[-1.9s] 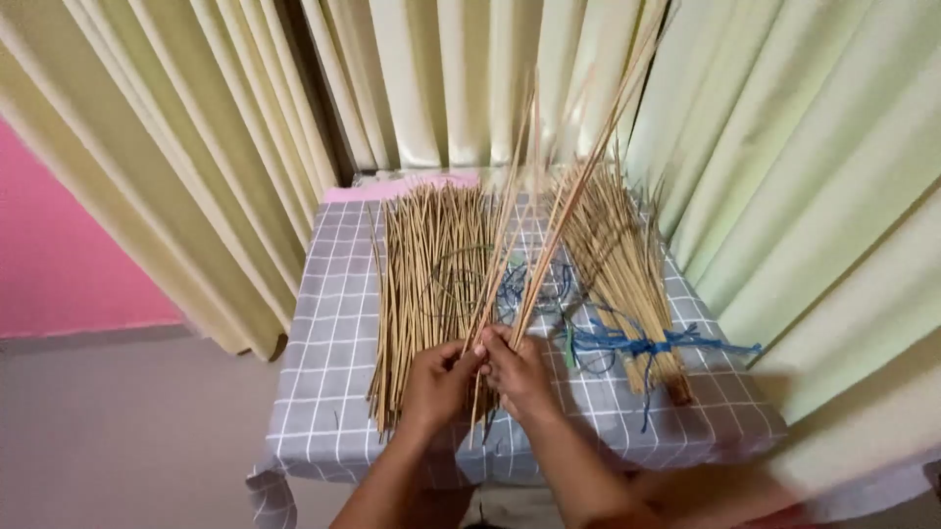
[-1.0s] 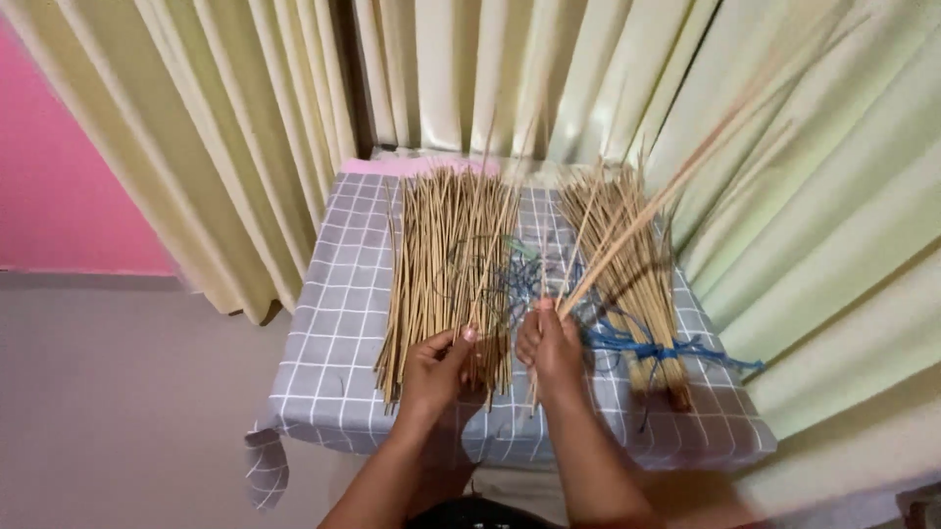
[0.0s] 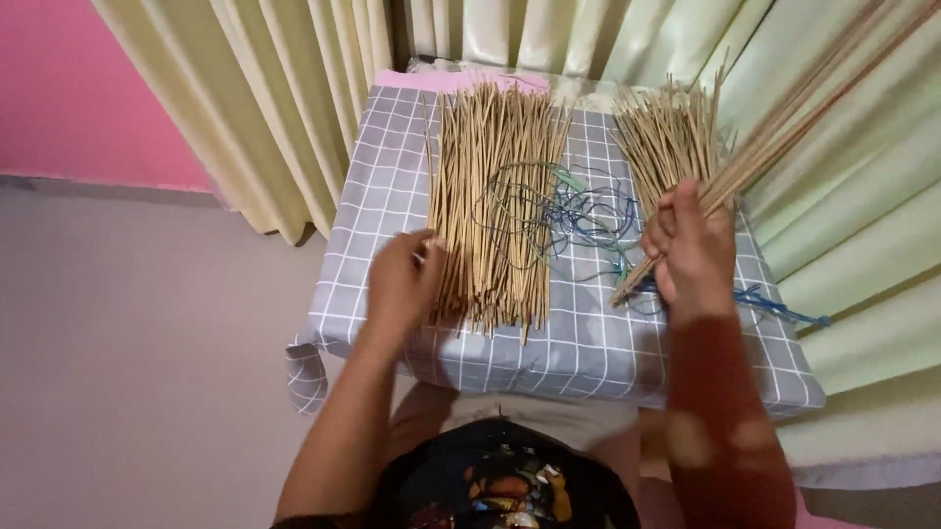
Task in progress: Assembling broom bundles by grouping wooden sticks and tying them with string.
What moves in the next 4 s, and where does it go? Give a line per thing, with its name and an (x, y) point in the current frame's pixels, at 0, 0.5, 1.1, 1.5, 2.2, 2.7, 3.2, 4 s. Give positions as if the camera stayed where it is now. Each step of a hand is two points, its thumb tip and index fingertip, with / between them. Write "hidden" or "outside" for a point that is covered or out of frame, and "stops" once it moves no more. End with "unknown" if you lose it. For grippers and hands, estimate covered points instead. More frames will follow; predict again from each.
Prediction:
untied bunch of wooden sticks: (765, 147) (691, 140) (682, 130) (708, 170) (683, 169) (731, 205) (689, 176) (689, 182)
few thin wooden sticks: hidden (426, 200) (383, 181) (485, 168) (545, 200) (541, 201) (542, 190) hidden
left hand: (441, 244)/(434, 238) (427, 243)/(422, 249) (381, 231)/(382, 230) (458, 240)/(465, 239) (519, 274)/(524, 276) (517, 278)/(526, 281) (518, 278)/(524, 275) (543, 318)/(549, 294)
right hand: (694, 176)/(663, 202) (594, 261)/(577, 285) (590, 264)/(573, 286) (582, 253)/(567, 257) (566, 244)/(553, 253) (594, 245)/(567, 264) (575, 252)/(554, 268) (551, 257)/(546, 258)

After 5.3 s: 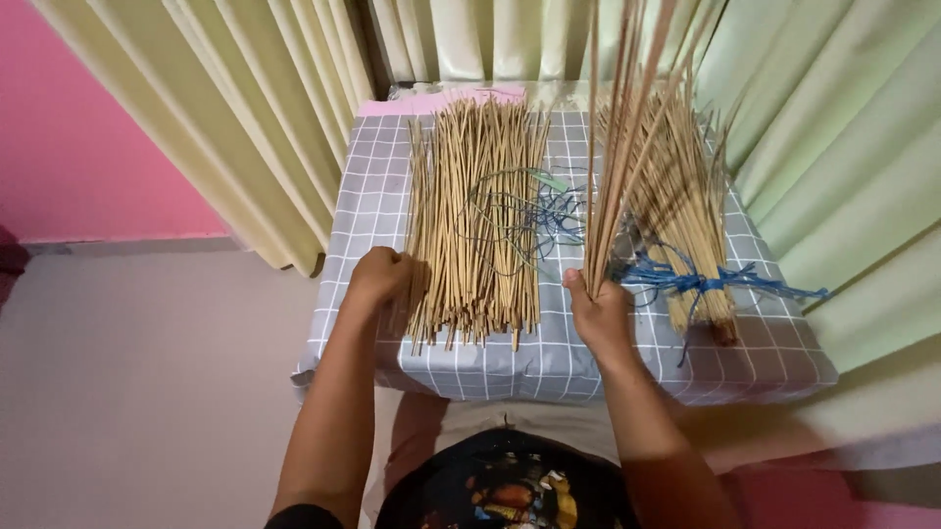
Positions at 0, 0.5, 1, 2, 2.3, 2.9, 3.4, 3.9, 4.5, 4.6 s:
untied bunch of wooden sticks: (620, 154) (623, 155) (619, 149) (643, 146) (637, 162) (677, 142) (709, 202) (691, 186) (721, 172) (719, 178)
few thin wooden sticks: (412, 213) (379, 196) (452, 184) (495, 186) (499, 193) (517, 197) hidden hidden hidden hidden
left hand: (408, 261)/(403, 270) (379, 249)/(389, 253) (443, 253)/(466, 249) (476, 280)/(490, 273) (488, 283)/(494, 274) (483, 287)/(494, 281) (475, 288)/(495, 281) (511, 333)/(519, 289) (411, 275)/(405, 276) (416, 264)/(411, 273)
right hand: (571, 269)/(566, 288) (575, 268)/(566, 289) (565, 270)/(560, 289) (553, 250)/(541, 261) (548, 254)/(532, 262) (551, 253)/(535, 261) (561, 242)/(542, 260) (569, 247)/(548, 243) (599, 264)/(594, 275) (604, 259)/(594, 270)

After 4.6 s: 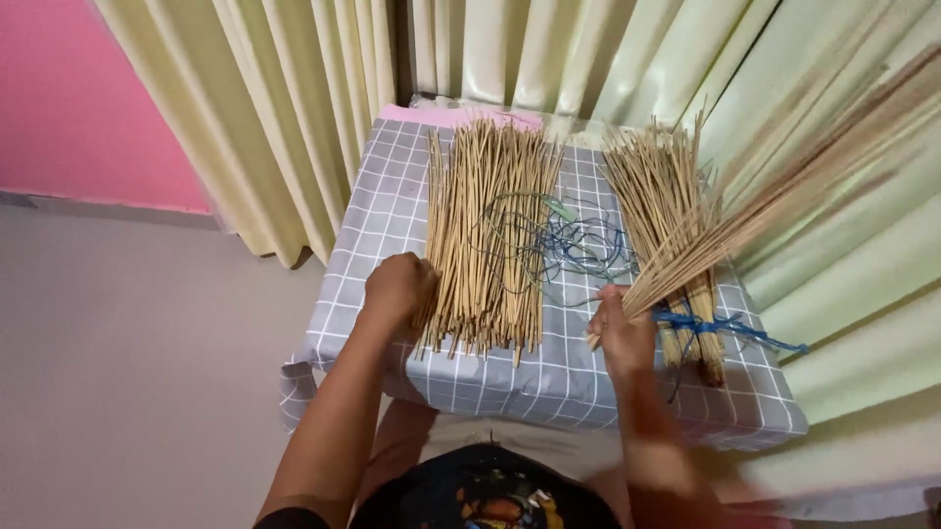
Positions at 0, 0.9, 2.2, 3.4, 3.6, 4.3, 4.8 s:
untied bunch of wooden sticks: (728, 228) (657, 177) (687, 171) (639, 206) (640, 202) (682, 216) (754, 220)
few thin wooden sticks: (432, 223) (437, 213) (451, 169) (568, 221) (544, 230) hidden hidden
left hand: (427, 269)/(418, 276) (426, 267)/(417, 270) (424, 258)/(446, 263) (506, 317)/(518, 305) (503, 314)/(516, 307) (542, 363)/(543, 309) (407, 284)/(397, 280)
right hand: (611, 288)/(600, 297) (582, 305)/(574, 318) (593, 298)/(584, 314) (535, 288)/(524, 291) (540, 282)/(527, 289) (551, 284)/(547, 306) (622, 273)/(609, 277)

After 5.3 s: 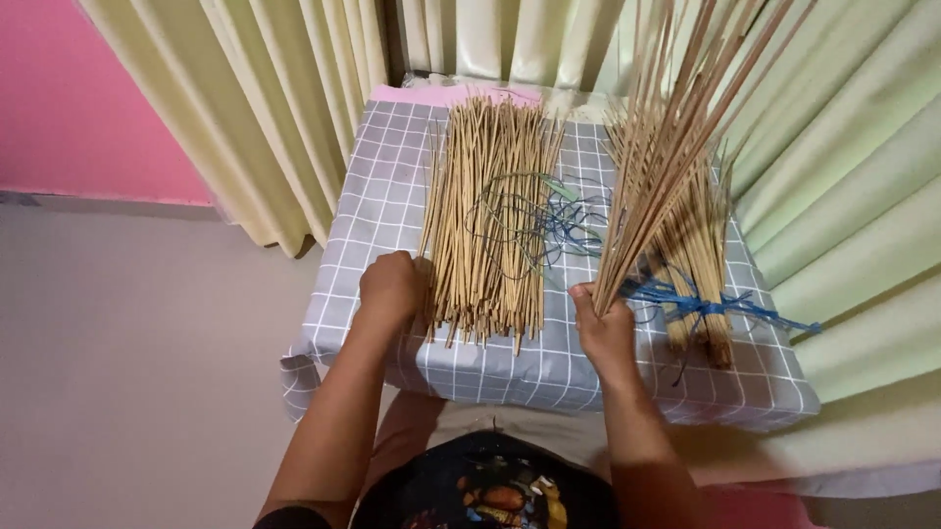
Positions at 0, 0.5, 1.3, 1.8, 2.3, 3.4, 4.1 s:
untied bunch of wooden sticks: (662, 169) (647, 161) (673, 174) (688, 176) (681, 197) (717, 183) (680, 190)
few thin wooden sticks: (431, 220) (428, 213) (437, 197) (521, 204) (510, 197) stops
left hand: (412, 278)/(407, 280) (409, 271)/(399, 264) (409, 257)/(414, 254) (504, 277)/(509, 275) (492, 278)/(496, 271) (504, 286)/(508, 281) (508, 289)/(507, 276)
right hand: (576, 287)/(571, 295) (576, 287)/(569, 296) (592, 283)/(582, 290) (548, 259)/(538, 266) (569, 263)/(551, 252) (567, 269)/(557, 269) (550, 271)/(539, 270)

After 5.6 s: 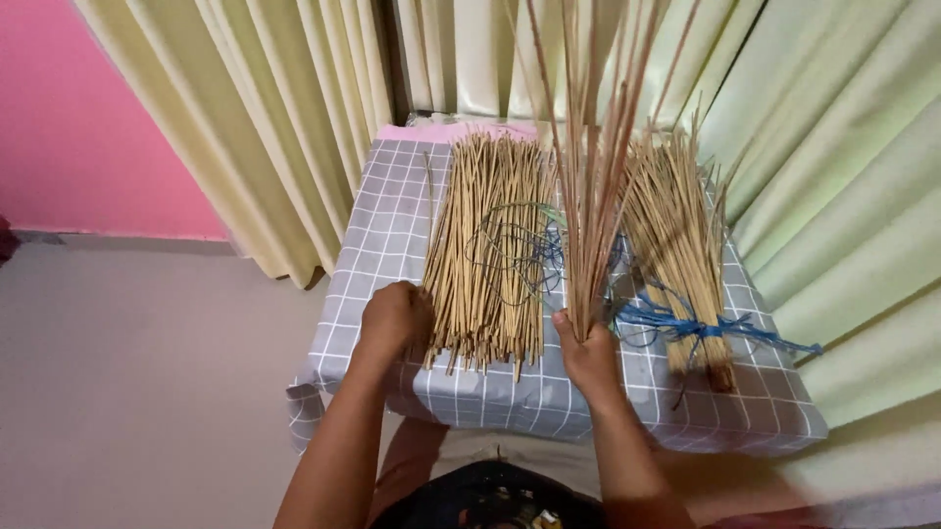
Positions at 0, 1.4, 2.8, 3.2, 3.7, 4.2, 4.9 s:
untied bunch of wooden sticks: (588, 184) (669, 197) (735, 226) (648, 190) (655, 203) (654, 205) (631, 222)
few thin wooden sticks: hidden hidden hidden hidden (436, 232) (420, 211) (541, 247)
left hand: (427, 299)/(418, 306) (518, 309)/(527, 320) (466, 311)/(471, 316) (419, 296)/(414, 294) (427, 249)/(416, 250) (414, 235)/(408, 238) (532, 235)/(549, 233)
right hand: (556, 316)/(557, 340) (532, 287)/(531, 285) (627, 262)/(609, 261) (570, 315)/(563, 322) (572, 317)/(561, 325) (571, 320)/(559, 326) (526, 323)/(527, 329)

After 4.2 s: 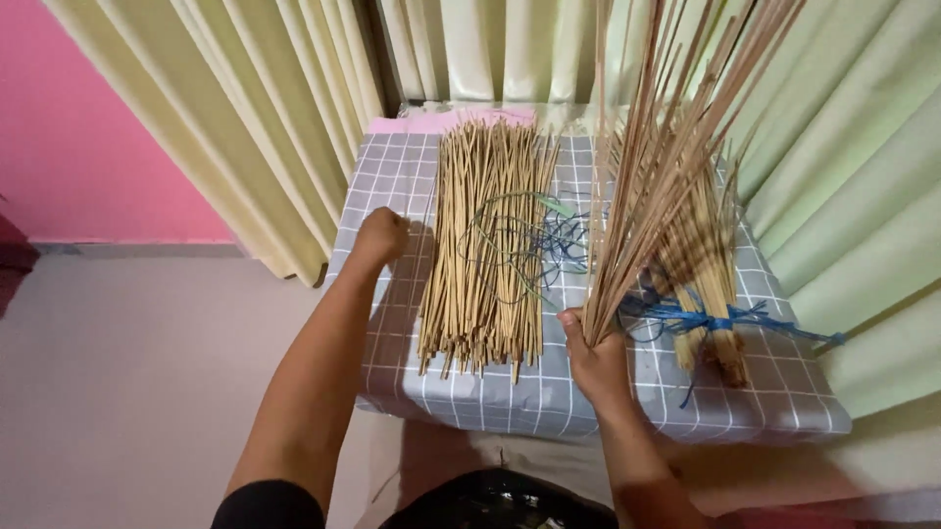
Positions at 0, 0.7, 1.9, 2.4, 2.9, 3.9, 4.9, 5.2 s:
untied bunch of wooden sticks: (654, 191) (628, 213) (680, 196) (682, 199) (683, 201) (640, 191) (639, 179) (630, 164)
few thin wooden sticks: (412, 206) (527, 246) hidden hidden hidden hidden hidden hidden
single thin wooden stick: hidden (421, 252) (421, 252) (412, 259) (418, 263) (415, 261) (402, 297) (445, 293)
left hand: (406, 231)/(401, 235) (518, 233)/(536, 230) (399, 295)/(397, 304) (403, 291)/(400, 292) (410, 305)/(408, 297) (411, 288)/(405, 280) (392, 333)/(391, 324) (433, 341)/(436, 331)
right hand: (568, 318)/(557, 324) (518, 325)/(520, 330) (588, 328)/(583, 327) unknown

